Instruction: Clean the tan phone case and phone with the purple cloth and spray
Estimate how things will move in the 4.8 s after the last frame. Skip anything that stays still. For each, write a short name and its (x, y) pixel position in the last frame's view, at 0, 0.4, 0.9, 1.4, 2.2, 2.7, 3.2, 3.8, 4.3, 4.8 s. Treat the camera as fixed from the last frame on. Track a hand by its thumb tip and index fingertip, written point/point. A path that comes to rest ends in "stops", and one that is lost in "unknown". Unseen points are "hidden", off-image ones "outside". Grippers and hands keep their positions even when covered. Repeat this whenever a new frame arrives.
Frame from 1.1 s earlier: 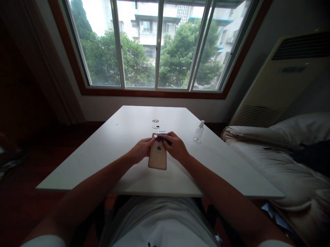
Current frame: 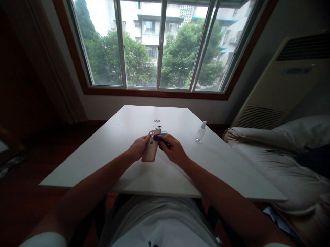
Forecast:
tan phone case: (151, 146) (151, 145) (158, 150) (155, 144) (158, 148) (157, 146) (155, 143) (156, 145) stops
purple cloth: (157, 139) (147, 152) (166, 136) (157, 149) (167, 137) (163, 141) (158, 146) (163, 134) stops
left hand: (152, 137)/(154, 137) (155, 137)/(158, 142) (163, 144)/(166, 146) (158, 136)/(163, 137) (162, 142)/(166, 139) (160, 141)/(163, 136) (159, 138)/(162, 137) (160, 139)/(162, 138) (162, 147)/(164, 135) (162, 146)/(162, 131)
right hand: (162, 143)/(158, 136) (155, 155)/(147, 148) (169, 137)/(165, 131) (159, 148)/(155, 145) (168, 138)/(166, 135) (163, 143)/(163, 142) (159, 146)/(158, 145) (163, 141)/(161, 136) (162, 146)/(159, 144) (162, 141)/(165, 135)

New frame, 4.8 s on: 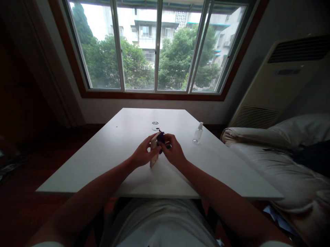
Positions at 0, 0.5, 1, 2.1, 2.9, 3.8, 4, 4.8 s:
tan phone case: (155, 150) (155, 150) (160, 162) (156, 169) (155, 160) (162, 147) (162, 153) (159, 145)
purple cloth: (161, 139) (164, 140) (157, 141) (156, 148) (159, 143) (160, 141) (157, 145) (162, 141)
left hand: (160, 148)/(160, 134) (157, 143)/(158, 139) (162, 151)/(161, 155) (161, 155)/(160, 156) (158, 145)/(157, 151) (153, 139)/(153, 142) (155, 143)/(155, 149) (149, 136)/(152, 141)
right hand: (160, 143)/(163, 137) (165, 138)/(162, 135) (161, 143)/(156, 136) (162, 144)/(157, 141) (163, 140)/(159, 135) (165, 141)/(160, 137) (161, 145)/(158, 139) (166, 140)/(162, 138)

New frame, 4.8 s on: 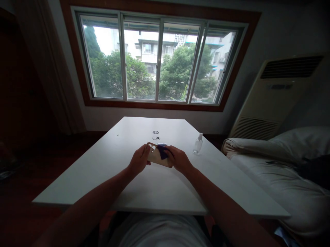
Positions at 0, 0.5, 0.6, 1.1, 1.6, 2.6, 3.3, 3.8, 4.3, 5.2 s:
tan phone case: (159, 155) (161, 164) (161, 164) (160, 156) (156, 153) (158, 157) (158, 153) (160, 155) (160, 153) (159, 157)
purple cloth: (162, 151) (158, 155) (158, 157) (163, 151) (158, 149) (156, 153) (157, 154) (166, 148) (159, 152) (166, 148)
left hand: (150, 147)/(153, 151) (155, 153)/(154, 157) (155, 152)/(155, 156) (151, 146)/(153, 151) (151, 145)/(152, 149) (159, 162)/(161, 154) (157, 158)/(160, 150) stops
right hand: (166, 151)/(162, 148) (161, 155)/(158, 152) (160, 156)/(157, 153) (167, 150)/(163, 146) (161, 155)/(155, 149) (159, 159)/(155, 154) (161, 157)/(159, 154) (171, 148)/(169, 145) (165, 153)/(162, 150) (171, 149)/(168, 145)

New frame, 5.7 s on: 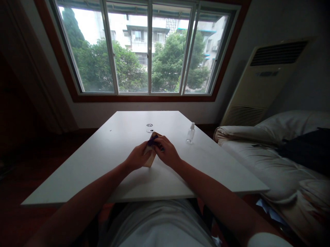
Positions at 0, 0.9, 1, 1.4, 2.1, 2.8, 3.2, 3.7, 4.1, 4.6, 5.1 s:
tan phone case: (152, 150) (151, 150) (151, 150) (152, 152) (155, 152) (153, 142) (154, 146) (155, 147) stops
left hand: (151, 151)/(153, 144) (150, 150)/(153, 144) (150, 150)/(153, 144) (151, 151)/(154, 145) (153, 151)/(154, 146) (151, 142)/(152, 136) (153, 146)/(154, 141) (154, 147)/(154, 142) (153, 147)/(154, 142) (154, 149)/(156, 143) (153, 149)/(155, 144)
right hand: (156, 146)/(153, 141) (154, 150)/(150, 145) (154, 150)/(150, 145) (154, 149)/(151, 145) (156, 149)/(153, 145) (153, 140)/(149, 136) (156, 143)/(152, 140) (157, 144)/(153, 141) (156, 145)/(153, 141) (159, 139)/(156, 135) (160, 139)/(157, 135)

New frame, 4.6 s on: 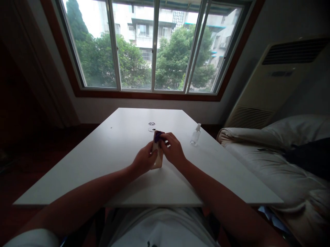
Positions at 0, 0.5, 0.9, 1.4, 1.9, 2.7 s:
right hand: (162, 141)/(159, 137) (164, 141)/(160, 137) (162, 145)/(158, 141) (159, 148)/(154, 143) (159, 147)/(155, 143) (161, 147)/(157, 142)

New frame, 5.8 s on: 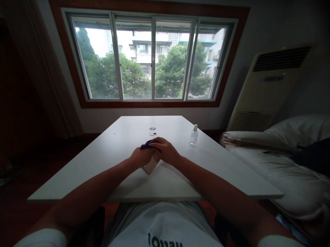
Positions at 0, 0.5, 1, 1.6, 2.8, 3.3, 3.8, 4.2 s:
tan phone case: (151, 161) (152, 157) (152, 156) (153, 154) (149, 158) (147, 151) stops
purple cloth: (146, 145) (147, 143) (143, 145) (148, 143) (155, 140) (154, 137) stops
right hand: (154, 148)/(148, 146) (155, 146)/(150, 145) (152, 149)/(145, 143) (154, 146)/(149, 142) (157, 141)/(155, 139) (158, 139)/(157, 137) stops

